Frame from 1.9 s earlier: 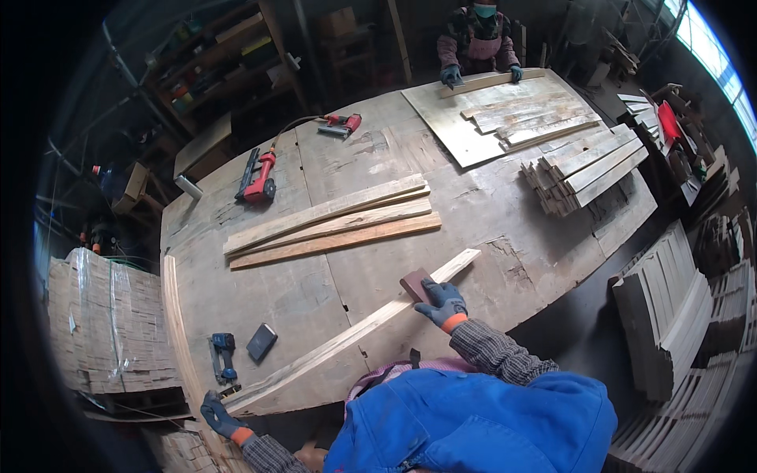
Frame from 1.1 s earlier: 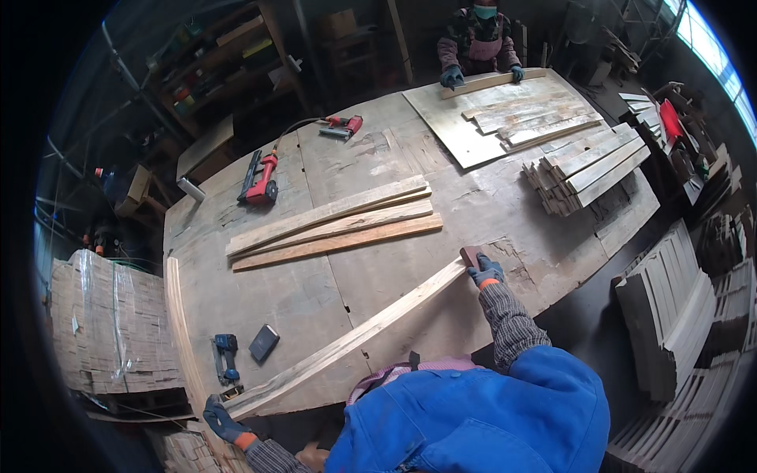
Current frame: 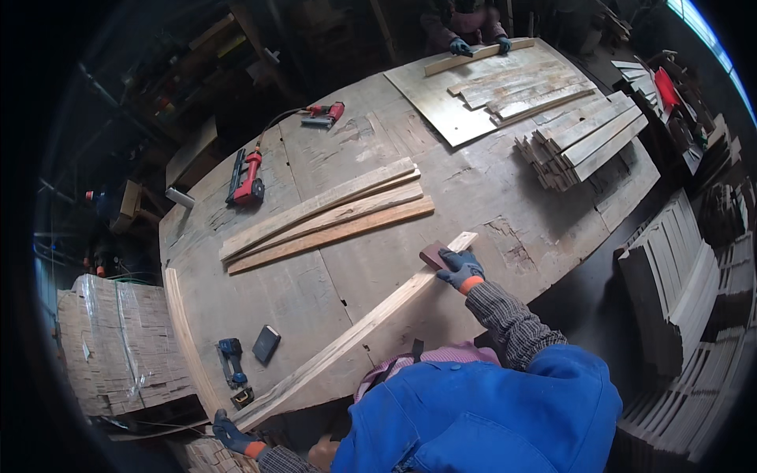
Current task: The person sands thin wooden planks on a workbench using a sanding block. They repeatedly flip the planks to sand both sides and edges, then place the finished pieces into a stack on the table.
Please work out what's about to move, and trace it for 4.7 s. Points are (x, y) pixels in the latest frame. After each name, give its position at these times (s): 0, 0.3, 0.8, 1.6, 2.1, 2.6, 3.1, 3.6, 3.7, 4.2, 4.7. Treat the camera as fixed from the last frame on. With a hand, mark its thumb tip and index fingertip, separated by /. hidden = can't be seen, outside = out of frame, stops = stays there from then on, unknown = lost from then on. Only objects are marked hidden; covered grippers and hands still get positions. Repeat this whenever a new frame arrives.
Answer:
long thin wooden plank: (361, 329) (362, 325) (365, 329) (355, 335) (357, 321) (359, 332) (393, 305) (396, 308) (388, 312) (375, 321) (370, 322)
reddish-brown sanding block: (435, 257) (449, 244) (444, 255) (451, 236) (308, 355) (386, 299) (297, 357) (312, 357) (306, 360) (308, 359) (331, 344)
left hand: (220, 417)/(218, 410) (210, 421)/(206, 413) (213, 421)/(211, 416) (256, 425)/(241, 410) (274, 386)/(265, 378) (295, 378)/(286, 369) (313, 350)/(305, 339) (316, 356)/(308, 346) (311, 360)/(304, 349) (303, 370)/(294, 359) (301, 371)/(294, 361)
right hand: (439, 275)/(445, 251) (450, 262)/(457, 240) (446, 274)/(455, 252) (448, 254)/(460, 233) (316, 379)/(314, 350) (382, 321)/(396, 295) (309, 381)/(306, 350) (320, 381)/(320, 352) (317, 383)/(314, 354) (317, 381)/(317, 354) (332, 367)/(336, 340)

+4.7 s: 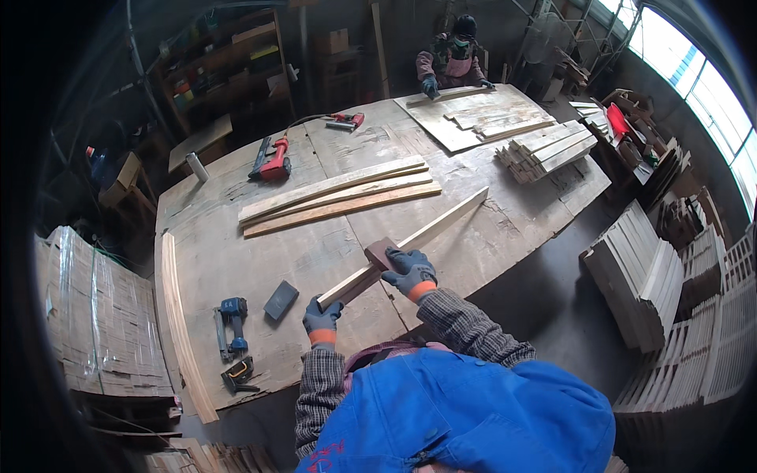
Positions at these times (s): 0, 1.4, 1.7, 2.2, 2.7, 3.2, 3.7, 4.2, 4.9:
long thin wooden plank: (414, 241) (403, 257) (397, 261) (404, 255) (415, 244) (413, 249) (413, 247) (421, 250) (419, 255)
reddish-brown sanding block: (383, 254) (430, 221) (405, 238) (428, 224) (374, 263) (452, 231) (355, 279) (342, 287) (333, 294)
left hand: (337, 301)/(328, 295) (333, 319)/(324, 314) (320, 329)/(311, 325) (312, 322)/(309, 310) (316, 296)/(299, 274) (329, 302)/(315, 279) (329, 299)/(323, 291) (339, 319)/(333, 298) (340, 321)/(330, 305)
right hand: (382, 279)/(387, 252) (426, 238)/(433, 219) (412, 257)/(412, 233) (429, 241)/(435, 223) (385, 287)/(381, 258) (449, 247)/(459, 230) (367, 307)/(361, 275) (359, 310)/(350, 280) (350, 319)/(343, 287)

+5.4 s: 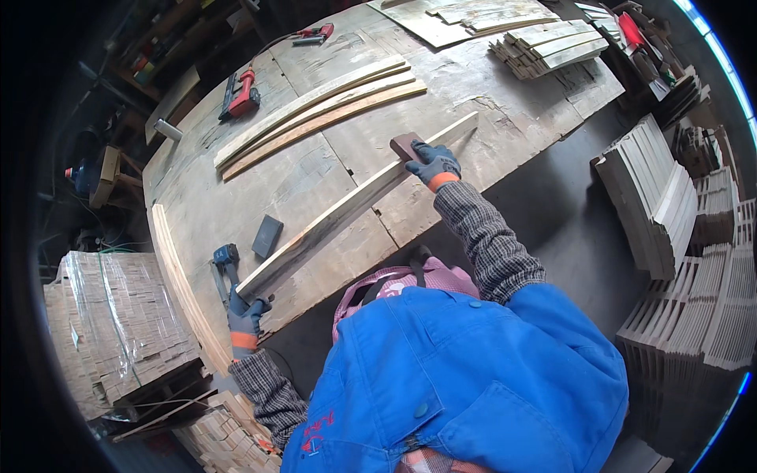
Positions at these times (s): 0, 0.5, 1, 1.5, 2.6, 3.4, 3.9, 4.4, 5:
long thin wooden plank: (364, 196) (351, 201) (353, 212) (356, 222) (361, 192) (342, 207) (355, 201) (352, 210) (344, 201)
reddish-brown sanding block: (407, 148) (382, 165) (441, 132) (465, 123) (464, 148) (362, 186) (444, 143) (479, 128) (411, 153)
left hand: (260, 300)/(250, 277) (236, 314)/(230, 298) (230, 330)/(222, 315) (229, 340)/(222, 326) (228, 284)/(216, 277) (215, 286)/(212, 278) (212, 287)/(211, 281) (197, 290)/(205, 290) (226, 279)/(217, 270)
right hand: (406, 168)/(414, 145) (387, 187)/(391, 161) (437, 148)/(444, 131) (462, 132)/(471, 122) (460, 161)/(472, 150) (372, 208)/(372, 178) (439, 159)/(450, 142) (474, 137)/(486, 128) (412, 171)/(419, 148)

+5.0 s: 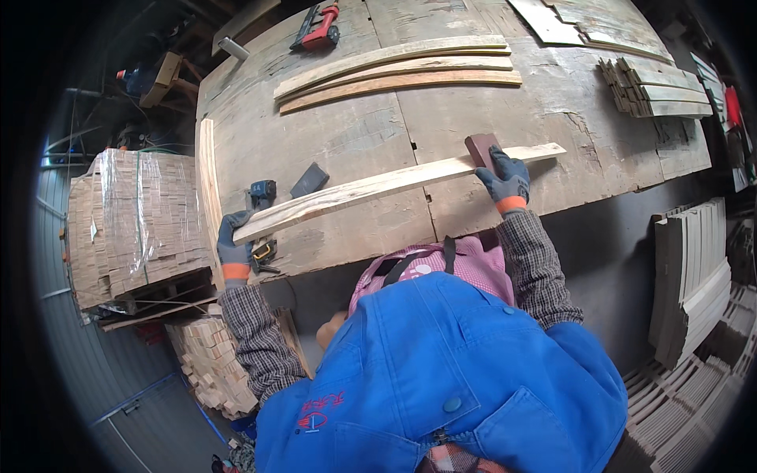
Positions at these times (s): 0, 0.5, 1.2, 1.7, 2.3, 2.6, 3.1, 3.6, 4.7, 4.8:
long thin wooden plank: (396, 181) (391, 186) (408, 173) (409, 175) (404, 177) (403, 180) (398, 181) (399, 173) (370, 172) (369, 172)
reddish-brown sanding block: (484, 153) (283, 221) (377, 185) (473, 145) (485, 140) (547, 138) (560, 137) (514, 132) (379, 154) (369, 158)
left hand: (253, 227)/(246, 217) (276, 219)/(269, 214) (269, 217)/(265, 213) (258, 234)/(254, 229) (232, 249)/(227, 239) (225, 249)/(222, 239) (218, 249)/(214, 237) (216, 234)/(213, 218) (270, 205)/(266, 198) (272, 203)/(267, 197)
right hand: (478, 173)/(494, 150) (297, 252)/(292, 214) (372, 215)/(388, 180) (465, 166)/(484, 144) (484, 165)/(498, 141) (535, 150)/(550, 141) (551, 144)/(565, 139) (505, 149)/(520, 132) (368, 180)/(386, 151) (360, 184)/(378, 154)

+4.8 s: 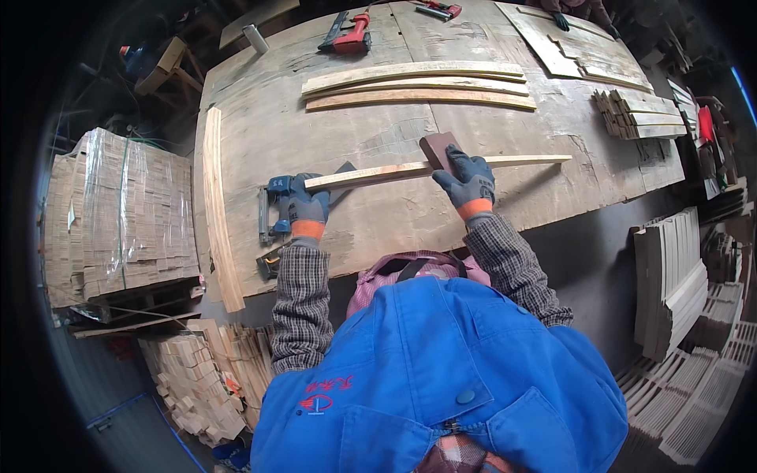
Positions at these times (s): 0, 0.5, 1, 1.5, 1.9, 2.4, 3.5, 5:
long thin wooden plank: (438, 167) (448, 165) (434, 162) (453, 157) (459, 159) (451, 167) (433, 177) (456, 153)
reddish-brown sanding block: (441, 153) (370, 158) (514, 183) (495, 162) (427, 158) (536, 138) (534, 141) (473, 137)
left hand: (324, 190)/(319, 182) (324, 196)/(309, 178) (318, 187)/(295, 171) (315, 194)/(307, 170) (315, 199)/(308, 189) (304, 218)/(298, 211) (272, 214)/(265, 203) (344, 188)/(329, 180)
right hand: (431, 176)/(448, 151) (374, 188)/(381, 154) (503, 194)/(521, 188) (487, 179)/(504, 166) (430, 188)/(434, 157) (526, 148)/(539, 139) (531, 154)/(541, 144) (465, 157)/(477, 137)

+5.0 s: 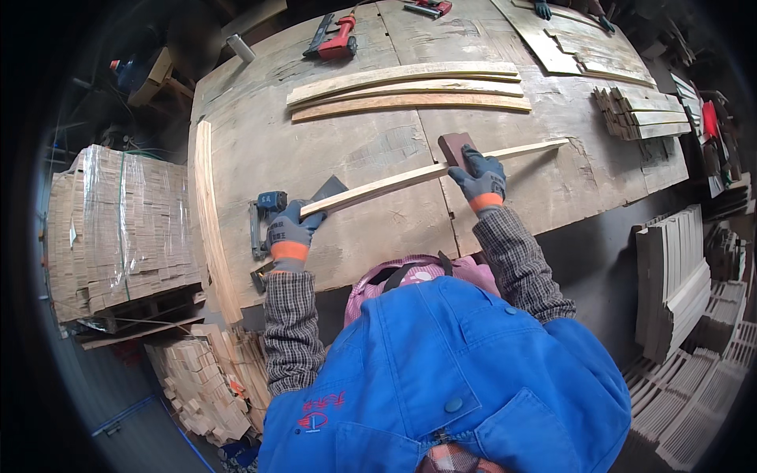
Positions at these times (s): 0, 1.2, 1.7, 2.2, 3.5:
long thin wooden plank: (438, 170) (466, 174) (480, 164) (520, 29) (342, 205)
reddish-brown sanding block: (458, 150) (489, 187) (493, 170) (510, 110) (453, 181)
left hand: (323, 213)/(308, 204) (343, 232)/(336, 222) (350, 246)/(346, 243) (362, 204)/(343, 194) (225, 248)/(229, 238)
right hand: (449, 173)/(463, 150) (506, 191)/(485, 178) (488, 175)/(484, 160) (495, 128)/(517, 99) (462, 204)/(452, 169)

